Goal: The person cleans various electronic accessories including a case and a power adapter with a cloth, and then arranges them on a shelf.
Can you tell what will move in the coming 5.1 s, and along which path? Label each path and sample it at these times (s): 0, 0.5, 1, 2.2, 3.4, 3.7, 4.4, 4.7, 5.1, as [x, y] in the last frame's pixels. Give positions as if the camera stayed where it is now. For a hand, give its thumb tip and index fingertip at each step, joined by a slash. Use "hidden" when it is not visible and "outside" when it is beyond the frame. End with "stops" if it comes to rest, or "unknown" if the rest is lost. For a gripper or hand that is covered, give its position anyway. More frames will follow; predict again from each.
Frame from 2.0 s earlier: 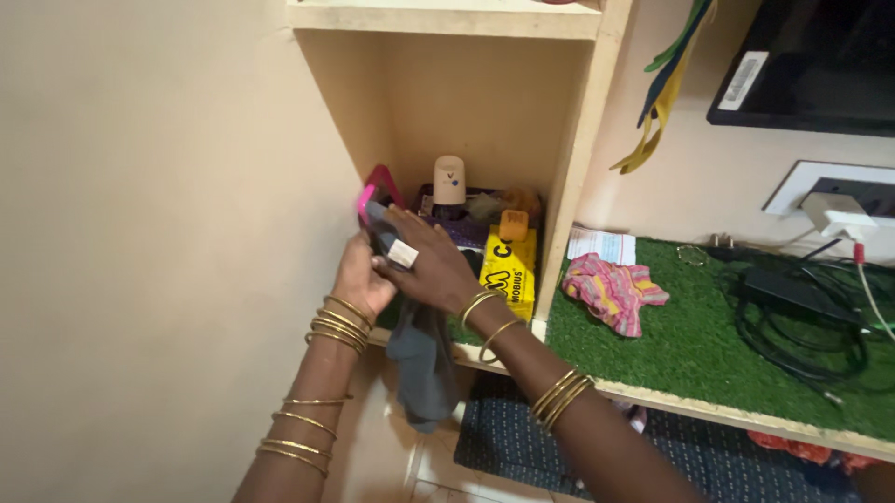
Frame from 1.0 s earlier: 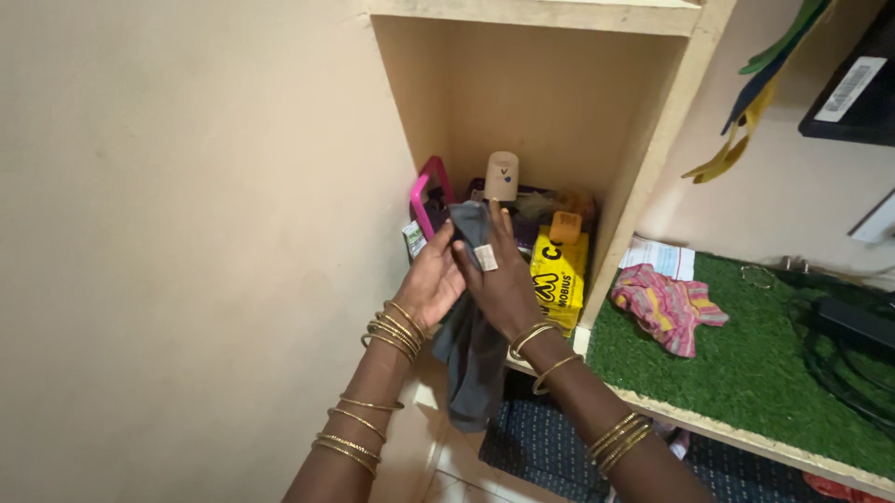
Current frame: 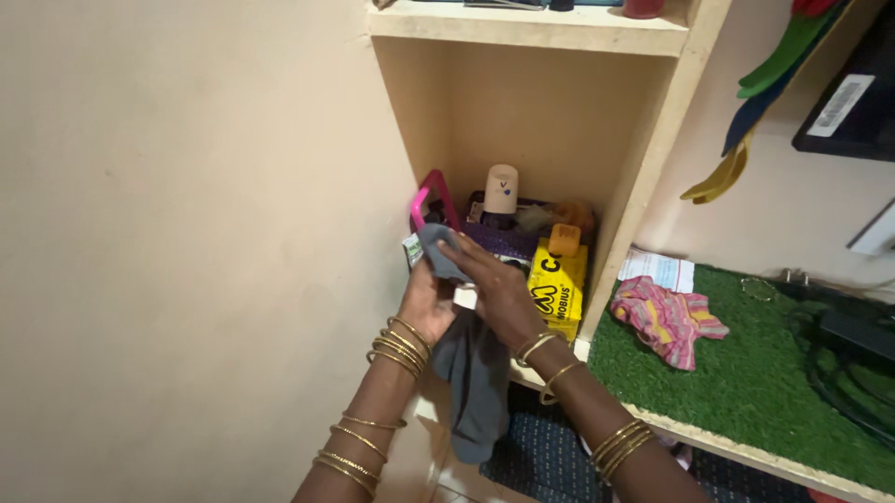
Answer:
grey cloth: [473, 356] [472, 358] [468, 356] [479, 347] [485, 337] [484, 363] [482, 337] [472, 356] [475, 356]
black earbud case: hidden [441, 261] hidden [443, 234] [433, 253] [445, 258] [470, 267] [440, 246] [445, 260]
left hand: [435, 244]/[455, 245] [431, 232]/[452, 234] [406, 227]/[439, 231] [411, 228]/[444, 221] [449, 259]/[447, 252] [463, 271]/[460, 250] [490, 289]/[476, 256] [456, 249]/[451, 238] [464, 273]/[443, 249]
right hand: [478, 286]/[441, 242] [447, 271]/[444, 226] [467, 283]/[441, 239] [485, 300]/[457, 262] [476, 225]/[473, 233] [457, 238]/[464, 218] [483, 228]/[472, 243] [465, 263]/[464, 242] [470, 275]/[474, 273]

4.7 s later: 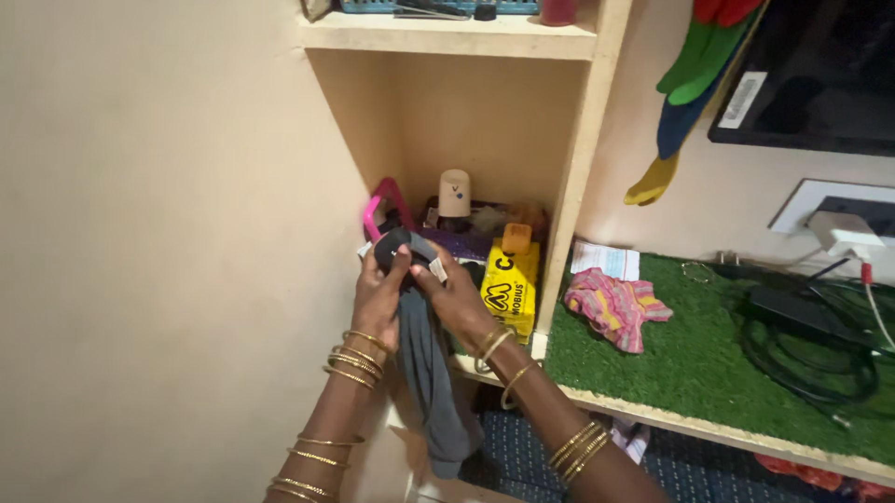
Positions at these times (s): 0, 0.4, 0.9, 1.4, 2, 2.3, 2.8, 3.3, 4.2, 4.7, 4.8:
grey cloth: [431, 356] [435, 357] [431, 369] [434, 373] [451, 359] [459, 364] [443, 353] [422, 347] [454, 357] [456, 334] [458, 326]
black earbud case: [393, 250] [400, 263] [387, 287] [390, 275] [394, 258] [398, 246] [478, 217] hidden hidden hidden hidden
left hand: [409, 251]/[404, 241] [420, 276]/[397, 253] [373, 260]/[395, 257] [388, 242]/[405, 249] [378, 243]/[384, 234] [384, 237]/[399, 227] [434, 295]/[419, 284] [422, 284]/[414, 268] [482, 268]/[485, 242] [459, 257]/[463, 242] [450, 254]/[453, 241]
right hand: [418, 265]/[417, 245] [425, 276]/[430, 274] [417, 300]/[388, 256] [425, 292]/[402, 254] [425, 255]/[439, 240] [424, 237]/[416, 257] [481, 234]/[496, 210] [498, 282]/[494, 268] [490, 268]/[497, 242] stops

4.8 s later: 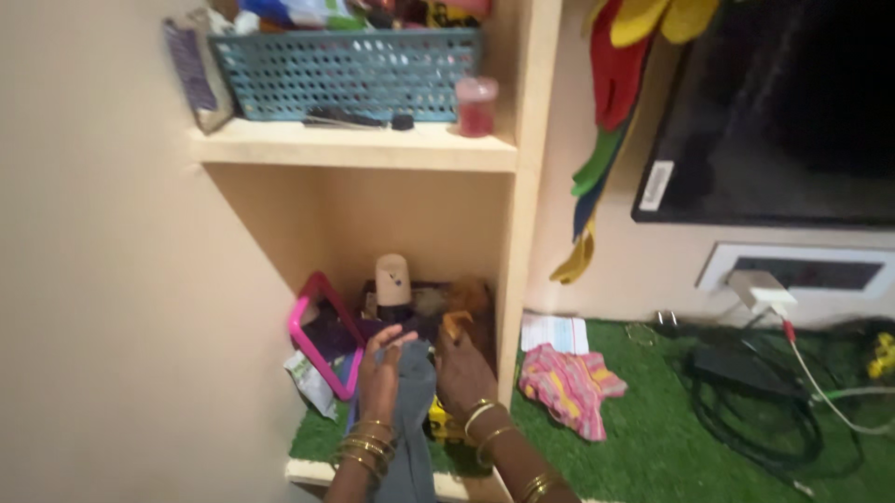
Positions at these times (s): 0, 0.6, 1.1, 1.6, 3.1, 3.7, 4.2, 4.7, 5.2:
grey cloth: [411, 426] [419, 402] [663, 380] [631, 434] [551, 383] [375, 494] [407, 436] [403, 473] [402, 444]
folded white printed paper: [554, 333] [554, 333] [554, 333] [556, 321] [463, 359] [315, 358] [327, 340] [315, 334] [335, 313]
left hand: [396, 344]/[399, 329] [402, 356]/[406, 344] [548, 367]/[543, 342] [549, 326]/[533, 304] [461, 343]/[469, 308] [289, 352]/[334, 330] [277, 322]/[326, 310] [302, 319]/[316, 293] [315, 293]/[343, 286]
right hand: [437, 357]/[443, 325] [451, 359]/[437, 353] [693, 333]/[673, 364] [580, 321]/[634, 302] [538, 268]/[522, 264] [320, 360]/[314, 349] [364, 308]/[366, 315] [319, 391]/[308, 334] [340, 307]/[338, 286]

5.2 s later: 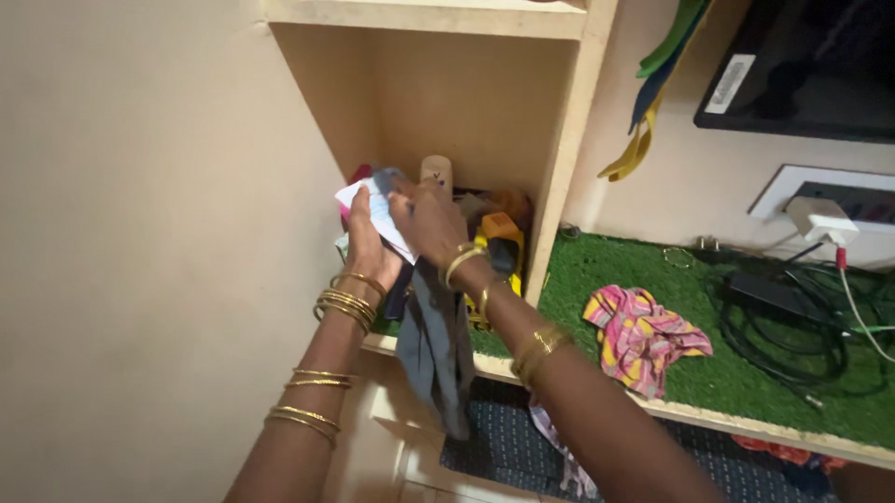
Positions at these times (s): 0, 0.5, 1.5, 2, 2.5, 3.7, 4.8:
grey cloth: [436, 328] [437, 332] [426, 338] [430, 337] [428, 355] [426, 334] [435, 366]
folded white printed paper: [378, 215] [363, 221] [377, 242] [362, 238] [360, 218] [343, 237] [343, 219]
left hand: [362, 189]/[387, 186] [347, 206]/[368, 199] [352, 228]/[381, 219] [323, 223]/[348, 218] [351, 207]/[370, 209] [311, 229]/[349, 217] [356, 221]/[347, 222]
right hand: [386, 200]/[385, 181] [389, 201]/[387, 178] [394, 200]/[396, 185] [402, 224]/[404, 213] [366, 280]/[364, 234] [399, 233]/[398, 210] [380, 261]/[381, 267]

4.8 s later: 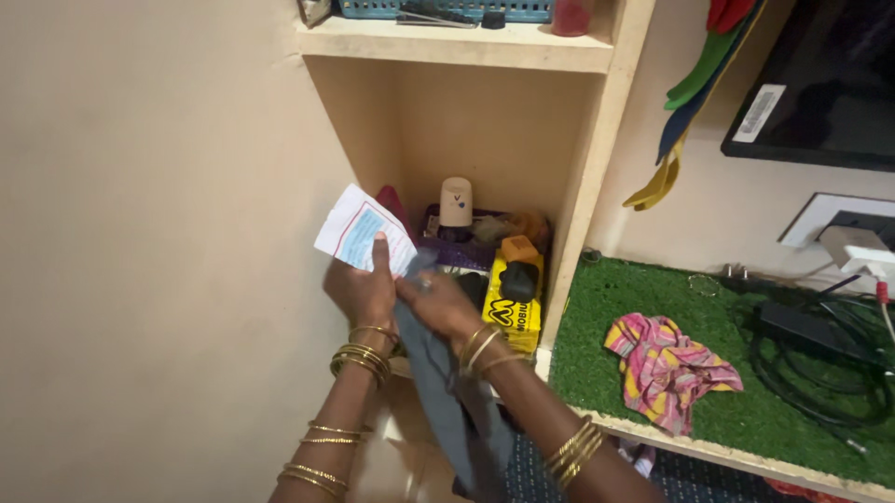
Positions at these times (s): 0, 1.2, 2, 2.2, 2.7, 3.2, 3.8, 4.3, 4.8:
grey cloth: [450, 384] [456, 352] [495, 342] [475, 382] [409, 382] [396, 364] [379, 393] [382, 381] [401, 395]
folded white printed paper: [365, 235] [390, 250] [406, 259] [442, 266] [417, 284] [484, 224] [392, 273] [349, 285] [369, 263]
left hand: [377, 237]/[368, 237] [411, 258]/[419, 251] [399, 257]/[414, 251] [432, 261]/[449, 257] [417, 278]/[429, 279] [372, 274]/[374, 279] [377, 311]/[351, 294] [358, 307]/[351, 316] [378, 289]/[370, 293]
right hand: [399, 277]/[400, 283] [408, 246]/[389, 221] [488, 212]/[487, 226] [445, 260]/[442, 225] [444, 285]/[440, 276] [480, 240]/[505, 226] [409, 266]/[400, 257] [366, 255]/[362, 207] [378, 247]/[375, 223]

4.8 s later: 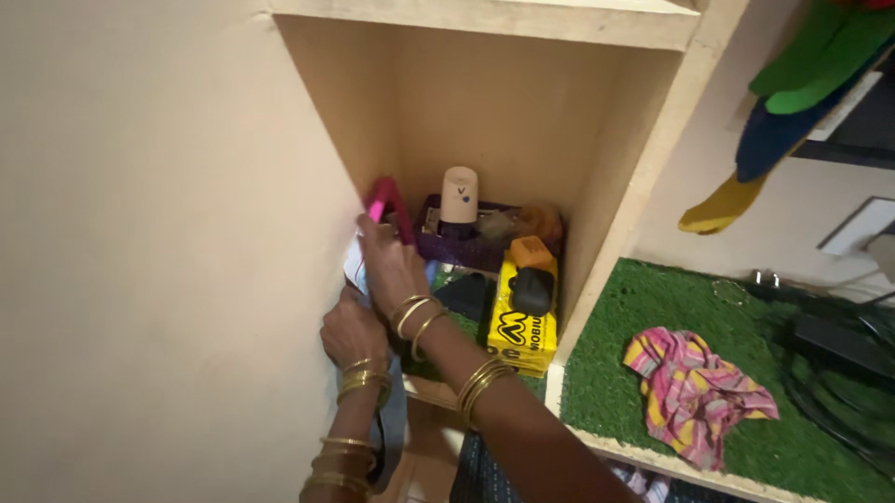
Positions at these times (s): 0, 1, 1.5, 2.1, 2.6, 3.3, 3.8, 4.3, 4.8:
grey cloth: [392, 412] [463, 355] [750, 374] [590, 296] [621, 326] [684, 385] [733, 367] [739, 407] [726, 364]
folded white printed paper: [355, 265] [365, 288] [365, 288] [365, 288] [365, 288] [365, 288] [365, 288] [365, 288] hidden
pink framed mirror: [390, 221] [393, 252] stops
left hand: [366, 294]/[357, 298] [452, 318]/[437, 301] [600, 364]/[592, 347] [601, 345]/[591, 329] [598, 354]/[588, 335] [670, 258]/[636, 239] [655, 227]/[636, 219] [811, 307]/[775, 263] [822, 241]/[782, 229]
right hand: [365, 249]/[361, 221] [457, 392]/[465, 363] outside/[842, 305] [591, 275]/[604, 269] [608, 264]/[612, 263] [688, 233]/[688, 243] [830, 245]/[766, 247] [802, 260]/[770, 261] outside

